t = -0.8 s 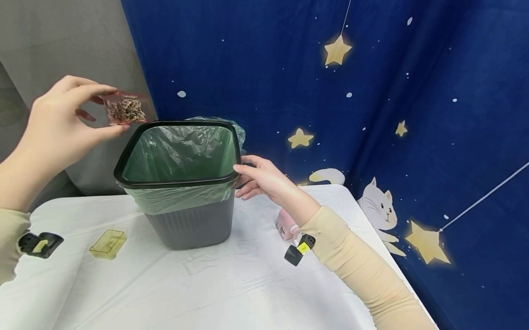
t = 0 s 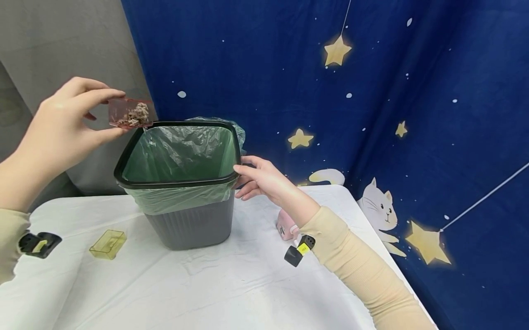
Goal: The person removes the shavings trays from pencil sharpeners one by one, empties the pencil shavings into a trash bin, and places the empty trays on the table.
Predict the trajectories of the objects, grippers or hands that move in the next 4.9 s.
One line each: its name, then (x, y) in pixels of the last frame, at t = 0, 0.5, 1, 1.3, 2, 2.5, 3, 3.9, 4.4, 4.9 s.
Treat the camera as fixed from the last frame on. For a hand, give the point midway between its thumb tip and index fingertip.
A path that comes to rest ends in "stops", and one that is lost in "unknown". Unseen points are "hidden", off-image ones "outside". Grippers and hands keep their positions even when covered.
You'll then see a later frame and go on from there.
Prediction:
pink transparent shavings tray: (130, 113) (132, 114) (132, 115) (134, 118) (137, 120) (138, 120) (138, 122) (143, 122) stops
left hand: (115, 114) (115, 115) (115, 118) (118, 121) (123, 123) (125, 124) (126, 123) (127, 128) (135, 122) (132, 123)

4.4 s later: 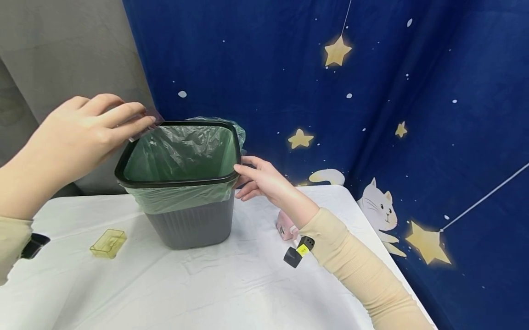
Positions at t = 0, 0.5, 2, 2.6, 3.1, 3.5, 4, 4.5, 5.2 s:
pink transparent shavings tray: (145, 123) (147, 122) (146, 124) (134, 127) (129, 121) (120, 118) (105, 114) (92, 116) (67, 121)
left hand: (136, 121) (133, 123) (133, 123) (118, 118) (113, 117) (100, 118) (85, 118) (73, 123) (49, 125)

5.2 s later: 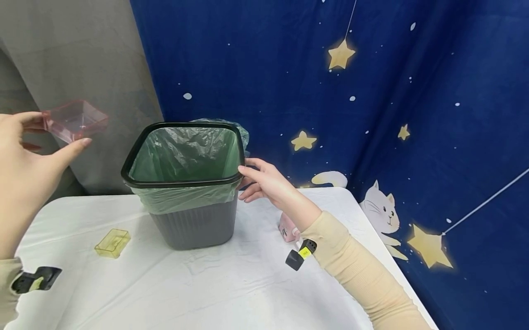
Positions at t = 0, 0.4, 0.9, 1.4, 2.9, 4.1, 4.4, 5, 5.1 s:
pink transparent shavings tray: (76, 122) (64, 130) (60, 149) (63, 166) (67, 198) (69, 214) (71, 218) (70, 228) (70, 229)
left hand: (58, 126) (46, 134) (43, 153) (45, 172) (50, 205) (52, 221) (55, 226) (53, 237) (53, 238)

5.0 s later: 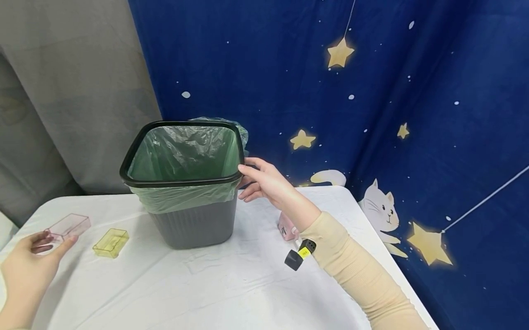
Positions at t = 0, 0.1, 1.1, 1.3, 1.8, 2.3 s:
pink transparent shavings tray: (68, 228) (68, 229) (70, 243) (70, 245) (72, 249) (73, 251)
left hand: (50, 237) (50, 238) (52, 250) (54, 253) (54, 257) (54, 263)

